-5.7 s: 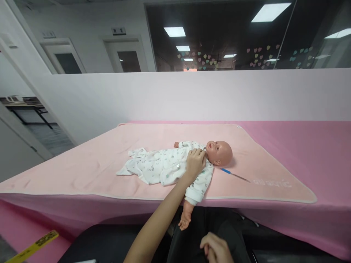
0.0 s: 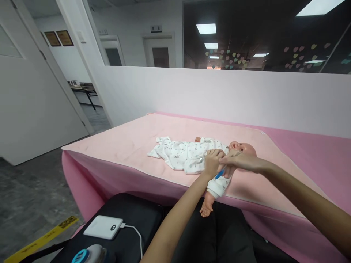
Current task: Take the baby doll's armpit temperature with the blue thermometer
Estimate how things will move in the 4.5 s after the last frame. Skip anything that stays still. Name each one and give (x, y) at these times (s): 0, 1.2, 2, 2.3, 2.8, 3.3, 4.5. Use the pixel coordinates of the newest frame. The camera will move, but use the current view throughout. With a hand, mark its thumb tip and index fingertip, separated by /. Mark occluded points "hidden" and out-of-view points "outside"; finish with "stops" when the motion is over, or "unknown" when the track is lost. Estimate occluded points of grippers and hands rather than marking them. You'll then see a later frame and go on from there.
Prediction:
blue-capped thermometer: (224, 169) (248, 179) stops
left hand: (224, 158)/(224, 157) (223, 154)/(224, 150) (219, 152)/(220, 150) stops
right hand: (224, 151)/(225, 162) (245, 173)/(236, 169) (223, 153)/(216, 146) (225, 152)/(218, 147) stops

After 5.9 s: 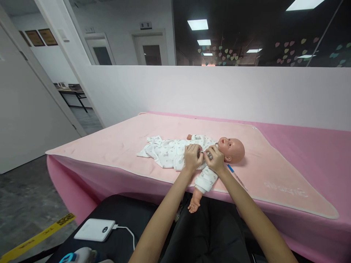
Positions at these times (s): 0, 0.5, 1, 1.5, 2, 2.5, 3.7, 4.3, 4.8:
left hand: (200, 152)/(201, 152) (198, 151)/(201, 151) (200, 151)/(202, 151) (199, 152)/(203, 150) (202, 151)/(203, 149) (199, 152)/(200, 152) (189, 154)/(188, 153) (188, 154)/(187, 153) (187, 154)/(188, 155)

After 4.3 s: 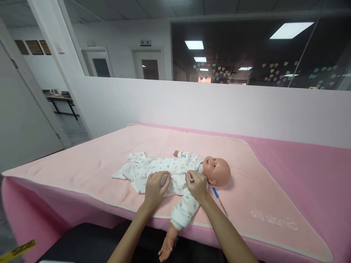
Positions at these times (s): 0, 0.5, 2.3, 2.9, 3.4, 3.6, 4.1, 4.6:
blue-capped thermometer: (221, 203) (221, 203) (220, 188) (195, 156) hidden hidden hidden hidden
left hand: (170, 177)/(171, 175) (169, 177)/(171, 178) (184, 149)/(185, 155) (189, 142)/(188, 142) (190, 144)/(189, 144) (191, 148)/(191, 146) (168, 161)/(172, 160) (191, 153)/(188, 155)
right hand: (189, 173)/(187, 175) (189, 172)/(187, 175) (230, 199)/(227, 195) (201, 159)/(197, 163) (193, 150)/(195, 147) (195, 149)/(195, 147) (203, 170)/(200, 173) (219, 156)/(217, 157)

